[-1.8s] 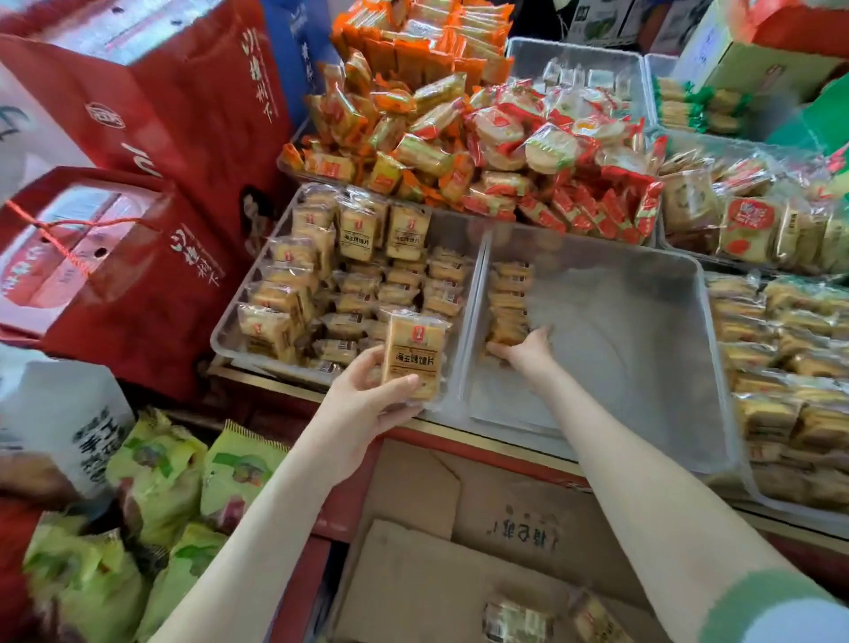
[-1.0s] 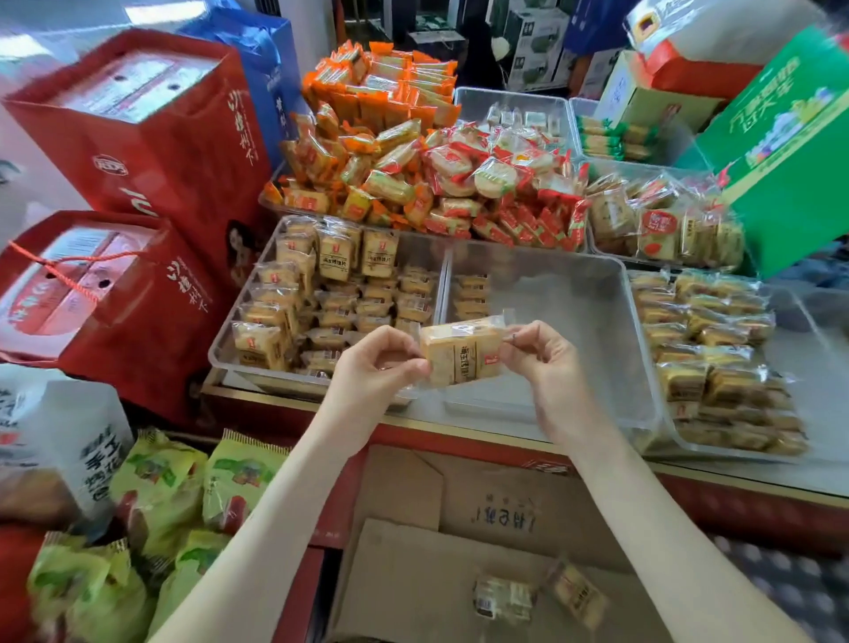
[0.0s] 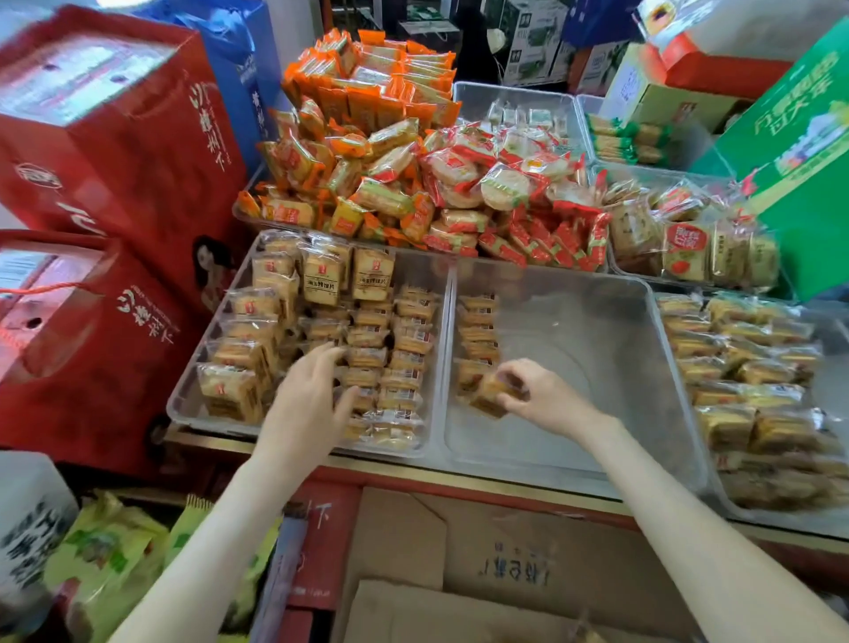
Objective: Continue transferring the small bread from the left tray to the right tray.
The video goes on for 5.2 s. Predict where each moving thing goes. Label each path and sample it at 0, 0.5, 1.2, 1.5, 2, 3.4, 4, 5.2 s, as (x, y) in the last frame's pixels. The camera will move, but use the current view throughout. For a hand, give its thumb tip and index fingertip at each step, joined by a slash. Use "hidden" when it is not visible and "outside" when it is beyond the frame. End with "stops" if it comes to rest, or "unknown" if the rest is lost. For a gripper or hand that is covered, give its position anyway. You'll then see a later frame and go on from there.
small wrapped bread packet: (495, 392) (475, 394) stops
small wrapped bread packet: (373, 274) (373, 274) (368, 299) (435, 366) (518, 425) (478, 418) stops
small wrapped bread packet: (322, 276) (322, 276) (322, 276) (322, 276) (322, 276) (322, 276) (321, 294) (619, 587)
small wrapped bread packet: (332, 248) (332, 248) (332, 248) (332, 248) (332, 248) (332, 248) (328, 275) (510, 546)
left hand: (353, 397)/(338, 356) (302, 365)/(281, 336) (298, 337)/(296, 312) (376, 364)/(385, 362) (457, 442)/(449, 455) (291, 350)/(261, 317) (285, 350)/(255, 295) outside/(537, 540)
right hand: (500, 398)/(494, 378) (438, 319)/(402, 279) (364, 294)/(379, 285) (457, 339)/(453, 342) (588, 421)/(604, 442) (388, 298)/(386, 248) (353, 317)/(312, 267) outside/(608, 548)

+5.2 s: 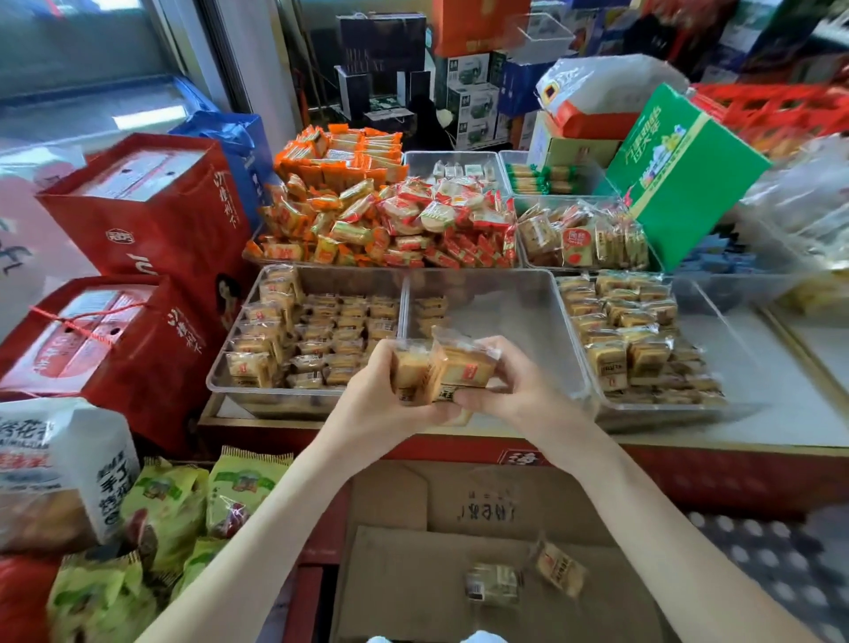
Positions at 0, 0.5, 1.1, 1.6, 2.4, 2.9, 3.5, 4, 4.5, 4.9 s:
small wrapped bread packet: (460, 370) (461, 413) (481, 392) (504, 370) (494, 310) (464, 306) stops
small wrapped bread packet: (413, 371) (421, 410) (429, 401) (447, 401) (376, 336) (371, 336) (450, 289) (486, 291) (428, 315) (474, 314)
left hand: (462, 408)/(425, 364) (468, 434)/(437, 405) (436, 383)/(438, 387) (469, 385)/(474, 377) (377, 323)/(380, 321) (375, 320)/(377, 322) (427, 303)/(421, 299) (418, 300)/(427, 302) (384, 309)/(395, 287) (333, 354)/(341, 322)
right hand: (450, 391)/(455, 354) (478, 357)/(477, 367) (475, 376)/(457, 377) (493, 378)/(470, 341) (477, 312)/(504, 300) (459, 308)/(488, 289) (481, 287)/(476, 285) (529, 281)/(528, 287) (444, 346)/(430, 284) (468, 321)/(473, 309)

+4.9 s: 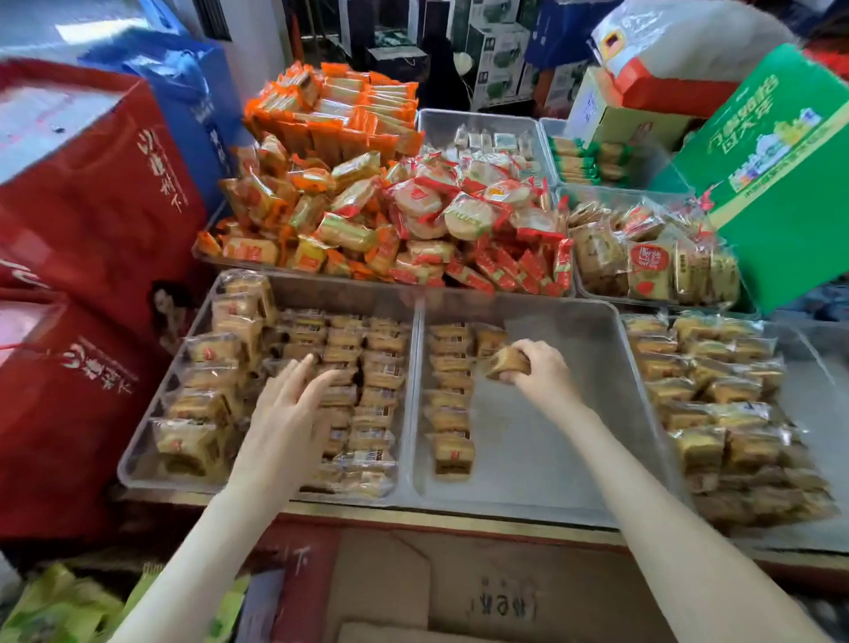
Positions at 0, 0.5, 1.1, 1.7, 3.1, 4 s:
small wrapped bread packet: (190, 447) (186, 448) (182, 448) (329, 426) (650, 623) outside
small wrapped bread packet: (200, 408) (197, 413) (194, 419) (300, 409) (465, 579) (470, 634)
left hand: (313, 425)/(327, 380) (235, 419)/(247, 396) (179, 444)/(146, 411) (331, 463)/(291, 426) (488, 607)/(478, 577) outside/(497, 638)
right hand: (501, 373)/(508, 354) (487, 355)/(505, 312) (193, 462)/(189, 403) (343, 444)/(361, 365) (682, 579)/(586, 552) outside/(549, 617)

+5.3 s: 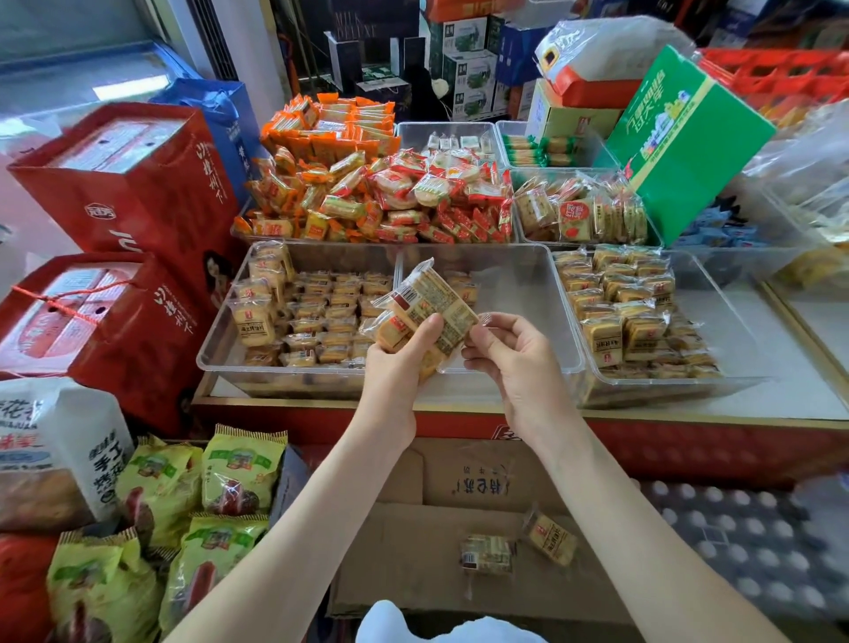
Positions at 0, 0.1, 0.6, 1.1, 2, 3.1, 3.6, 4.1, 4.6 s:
small wrapped bread packet: (434, 308) (434, 306) (456, 338) (427, 340) (428, 370) hidden (429, 356) stops
small wrapped bread packet: (402, 339) (402, 338) (414, 338) (405, 365) (367, 334) (441, 335) (421, 311) (442, 339) (427, 360)
left hand: (439, 319)/(435, 318) (437, 319)/(433, 318) (450, 352)/(426, 331) (407, 329)/(425, 352) (372, 327)/(368, 331) (408, 336)/(412, 335) (381, 321)/(370, 324) (366, 371)/(397, 340) (394, 349)/(380, 329)
right hand: (472, 329)/(475, 319) (473, 334)/(474, 319) (456, 333)/(450, 296) (432, 329)/(427, 308) (429, 364)/(428, 341) (477, 311)/(467, 315) (455, 324)/(463, 309) (464, 334)/(450, 321) (421, 360)/(417, 346)

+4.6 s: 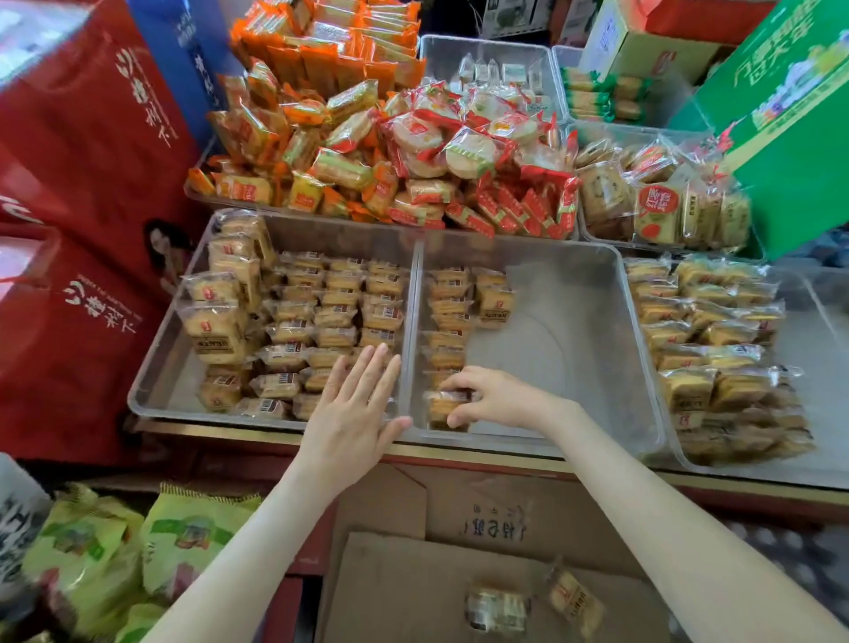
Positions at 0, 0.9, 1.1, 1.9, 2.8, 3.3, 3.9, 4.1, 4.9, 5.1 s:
small wrapped bread packet: (448, 407) (496, 324) stops
small wrapped bread packet: (215, 333) (215, 333) (215, 333) (191, 320) (543, 404) (679, 527) (580, 536) (546, 560) (477, 464) (485, 450)
small wrapped bread packet: (216, 292) (216, 292) (216, 292) (217, 288) (458, 398) (622, 526) (535, 533) (490, 575) (459, 525) (467, 526)
left hand: (408, 404)/(389, 361) (469, 359)/(457, 319) (471, 339)/(466, 314) (214, 347)/(183, 291) (462, 386)/(477, 388) (663, 513)/(611, 476) (602, 545)/(561, 475) (573, 592)/(544, 494) (468, 496)/(492, 419) (478, 469)/(513, 416)
right hand: (443, 414)/(436, 383) (490, 325)/(503, 308) (487, 313)/(507, 293) (240, 298)/(229, 283) (567, 361)/(566, 353) (694, 474)/(700, 475) (609, 488)/(576, 454) (573, 518)/(525, 463) (530, 474)/(518, 453) (499, 494)/(507, 442)

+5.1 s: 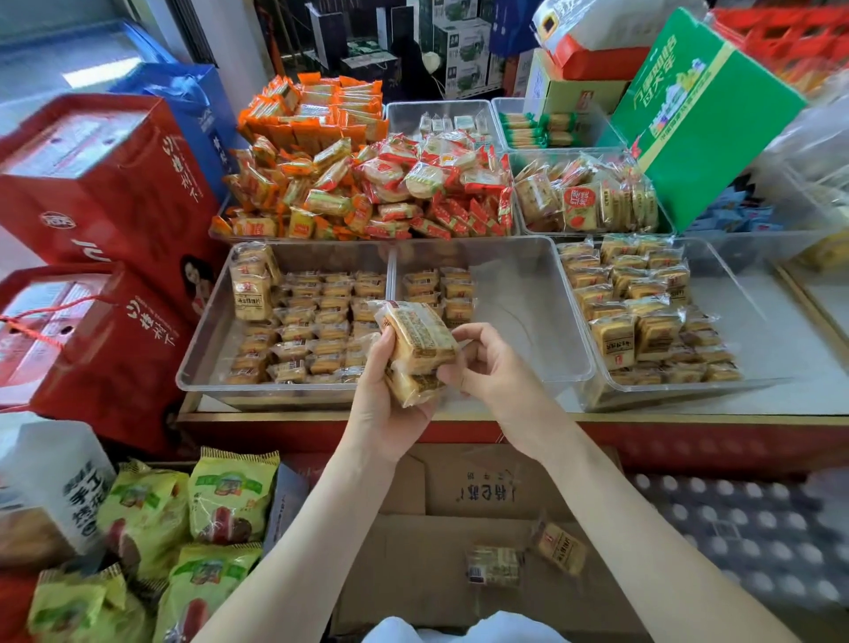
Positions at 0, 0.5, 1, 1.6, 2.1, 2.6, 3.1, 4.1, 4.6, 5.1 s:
small wrapped bread packet: (419, 334) (440, 333) (435, 342) (474, 299) (461, 321) hidden hidden hidden (448, 303) hidden
small wrapped bread packet: (411, 381) (417, 370) (401, 381) (365, 340) (359, 352) (402, 327) (405, 328) (426, 334) (462, 309) (448, 314)
left hand: (405, 327)/(440, 318) (435, 337)/(448, 337) (416, 340)/(430, 331) (372, 312)/(383, 328) (386, 346)/(369, 341) (429, 349)/(403, 283) (372, 331)/(372, 312) (355, 352)/(374, 363) (369, 342)/(359, 335) (276, 345)/(255, 334)
right hand: (433, 364)/(441, 338) (428, 361)/(445, 312) (452, 345)/(445, 344) (472, 320)/(476, 308) (467, 328)/(483, 312) (421, 333)/(415, 318) (445, 310)/(453, 308) (484, 327)/(491, 333) (469, 329)/(469, 307) (447, 333)/(441, 292)

